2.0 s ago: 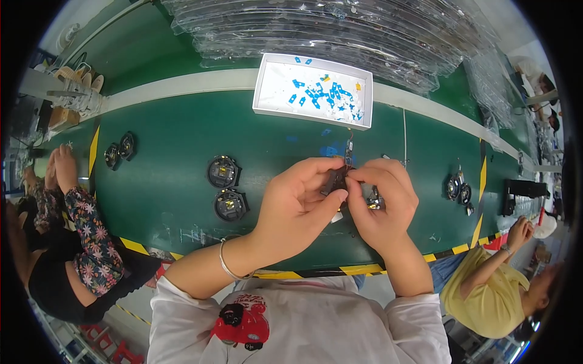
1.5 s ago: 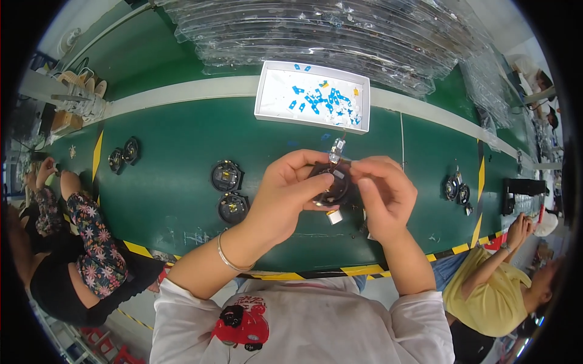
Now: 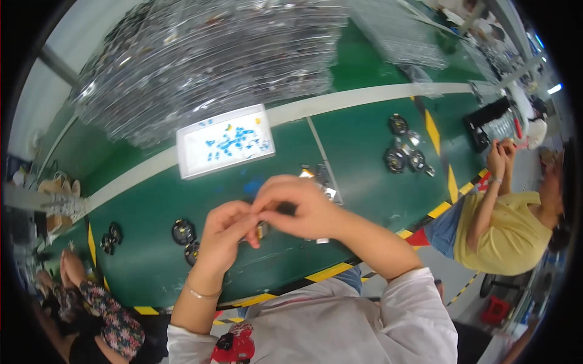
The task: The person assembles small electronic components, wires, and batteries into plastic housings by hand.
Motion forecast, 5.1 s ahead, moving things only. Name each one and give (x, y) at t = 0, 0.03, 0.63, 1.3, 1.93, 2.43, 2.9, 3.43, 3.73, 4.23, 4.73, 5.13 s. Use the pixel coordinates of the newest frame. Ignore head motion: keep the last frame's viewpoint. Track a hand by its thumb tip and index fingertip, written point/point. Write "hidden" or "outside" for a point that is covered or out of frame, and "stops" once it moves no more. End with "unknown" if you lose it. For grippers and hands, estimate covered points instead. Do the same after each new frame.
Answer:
black round watch housing: (183, 231) (183, 231) (183, 231) (183, 231) (183, 231) (195, 229) (196, 211) (241, 210) (244, 213) (248, 215) (247, 215) (243, 211)
small circuit board with wired battery: (261, 227) (262, 228) (256, 229) (260, 226) (255, 195) (291, 185) (289, 190) (282, 214) (276, 214) (272, 216) (271, 216) (267, 201)
left hand: (246, 218)/(252, 216) (249, 218)/(255, 217) (260, 219)/(266, 216) (262, 220)/(269, 223) (236, 201)/(251, 183) (193, 229)/(186, 215) (199, 212)/(189, 199) (243, 210)/(246, 198) (249, 214)/(250, 202) (249, 217)/(252, 203) (253, 214)/(257, 205) (248, 206)/(252, 199)
right hand: (262, 219)/(249, 206) (265, 218)/(253, 206) (265, 210)/(260, 204) (268, 201)/(264, 200) (264, 199)/(259, 187) (282, 187)/(280, 180) (278, 195)/(273, 186) (269, 215)/(264, 209) (267, 213)/(262, 209) (266, 213)/(261, 207) (265, 215)/(261, 209) (264, 207)/(258, 195)

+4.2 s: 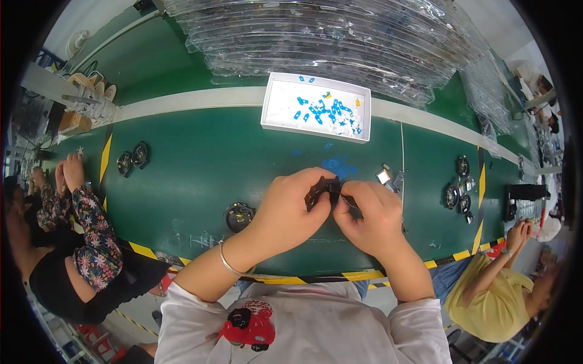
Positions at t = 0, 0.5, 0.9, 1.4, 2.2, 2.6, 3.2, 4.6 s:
black round watch housing: (323, 192) (323, 192) (322, 186) (322, 194) (323, 198) (319, 204) (315, 202) (326, 195)
small circuit board with wired battery: (351, 203) (351, 204) (353, 186) (350, 189) (332, 168) (329, 172) (323, 170) (345, 173)
left hand: (323, 194)/(332, 181) (330, 193)/(337, 186) (328, 183)/(335, 178) (322, 186)/(330, 184) (328, 179)/(333, 174) (334, 183)/(335, 183) (333, 175)/(330, 184) (332, 196)/(341, 174)
right hand: (344, 198)/(346, 191) (342, 199)/(347, 193) (344, 191)/(346, 177) (351, 193)/(350, 184) (345, 191)/(345, 185) (353, 186)/(351, 184) (345, 194)/(345, 184) (347, 192)/(351, 184)

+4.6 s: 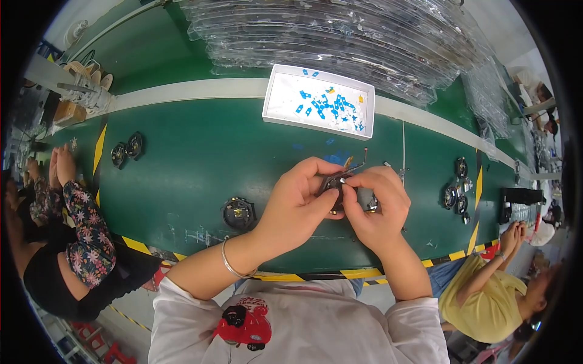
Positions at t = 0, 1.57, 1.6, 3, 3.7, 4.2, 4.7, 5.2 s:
black round watch housing: (332, 191) (469, 171) stops
black round watch housing: (239, 213) (239, 213) (239, 213) (239, 213) (239, 213) (239, 213) (239, 213) (314, 179)
small circuit board with wired battery: (350, 169) hidden hidden (465, 179) stops
small circuit board with wired battery: hidden (359, 235) (357, 235) (338, 200) (335, 203) (321, 172) (369, 184) (363, 189)
left hand: (333, 192)/(343, 171) (349, 234)/(362, 225) (347, 231)/(360, 221) (334, 194)/(338, 193) (336, 194)/(338, 197) (316, 158)/(323, 159) (245, 196)/(246, 164) (311, 180)/(314, 171)
right hand: (349, 188)/(353, 181) (463, 155)/(469, 152) (452, 154)/(459, 148) (345, 188)/(343, 178) (351, 183)/(351, 181) (371, 143)/(368, 122) (356, 181)/(354, 171) (353, 192)/(357, 186)

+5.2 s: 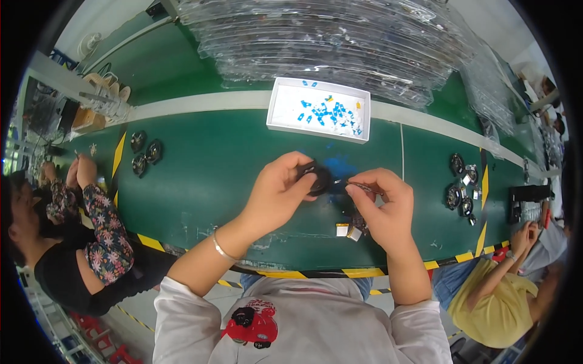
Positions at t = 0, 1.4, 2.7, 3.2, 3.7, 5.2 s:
black round watch housing: (314, 179) (326, 188) (323, 184) (324, 187) (323, 193) (323, 194)
small circuit board with wired battery: (361, 187) (356, 203) (353, 175) (350, 171) (330, 165) (331, 164)
left hand: (312, 180)/(314, 172) (330, 188)/(342, 171) (324, 173)/(336, 168) (328, 178)/(338, 176) (334, 182)/(338, 181) (329, 178)/(336, 174)
right hand: (352, 191)/(355, 185) (348, 189)/(349, 185) (350, 192)/(353, 166) (364, 175)/(364, 169) (349, 185)/(348, 176) (349, 185)/(351, 178)

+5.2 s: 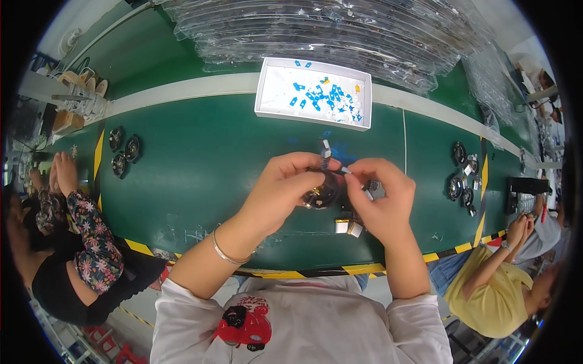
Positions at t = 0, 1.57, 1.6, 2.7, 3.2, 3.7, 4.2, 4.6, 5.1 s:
black round watch housing: (320, 188) (314, 184) (313, 184) (449, 151) stops
black round watch housing: (133, 148) (133, 148) (133, 148) (145, 150) (238, 188) stops
black round watch housing: (116, 138) (116, 138) (116, 138) (127, 134) (196, 140) stops
small circuit board with wired battery: (326, 153) (321, 155) (321, 155) hidden (459, 168) stops
small circuit board with wired battery: hidden hidden hidden hidden (345, 187) (328, 185) (318, 195) (330, 195) (323, 194)
left hand: (327, 173)/(334, 167) (317, 173)/(316, 170) (317, 173)/(316, 169) (139, 153)/(135, 136) (340, 199)/(358, 161) (322, 179)/(321, 172) (329, 197)/(336, 191) (328, 199)/(338, 197) (321, 195)/(327, 188)
right hand: (348, 179)/(351, 171) (359, 180)/(354, 173) (358, 180)/(352, 173) (419, 154)/(422, 146) (359, 182)/(361, 179) (341, 178)/(337, 176) (340, 182)/(333, 172) (347, 180)/(344, 172) (351, 165)/(352, 164)

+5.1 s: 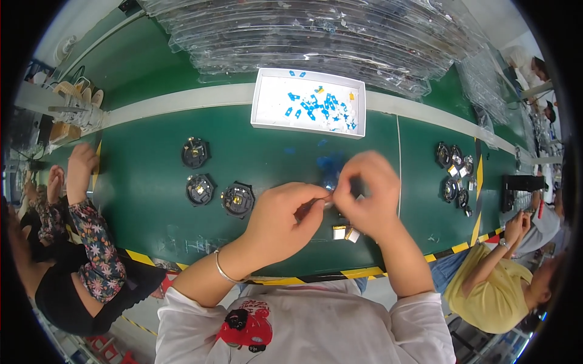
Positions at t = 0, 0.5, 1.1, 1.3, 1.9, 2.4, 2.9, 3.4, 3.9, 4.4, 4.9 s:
black round watch housing: (238, 199) (238, 199) (242, 200) (269, 202) (303, 181) (305, 189) (299, 188) (303, 197) (304, 203) (306, 210) (309, 205)
small circuit board with wired battery: (321, 202) (321, 180) (350, 177) (349, 191) (349, 197) (348, 196) (333, 191) (337, 193) (335, 193) (320, 187) (304, 177)
left hand: (318, 202)/(324, 196) (314, 186)/(326, 172) (240, 199)/(230, 180) (267, 200)/(261, 187) (307, 180)/(318, 160) (312, 187)/(321, 168) (309, 182)/(317, 173) (308, 193)/(323, 185) (308, 197)/(316, 192) (321, 203)/(320, 203) (318, 190)/(323, 181)
right hand: (346, 173)/(348, 172) (321, 197)/(331, 170) (345, 181)/(344, 173) (339, 190)/(338, 182) (333, 196)/(336, 190) (329, 195)/(333, 189) (325, 197)/(327, 188) (333, 200)/(337, 190) (337, 202)/(338, 186) (344, 193)/(344, 187) (331, 194)/(335, 182)

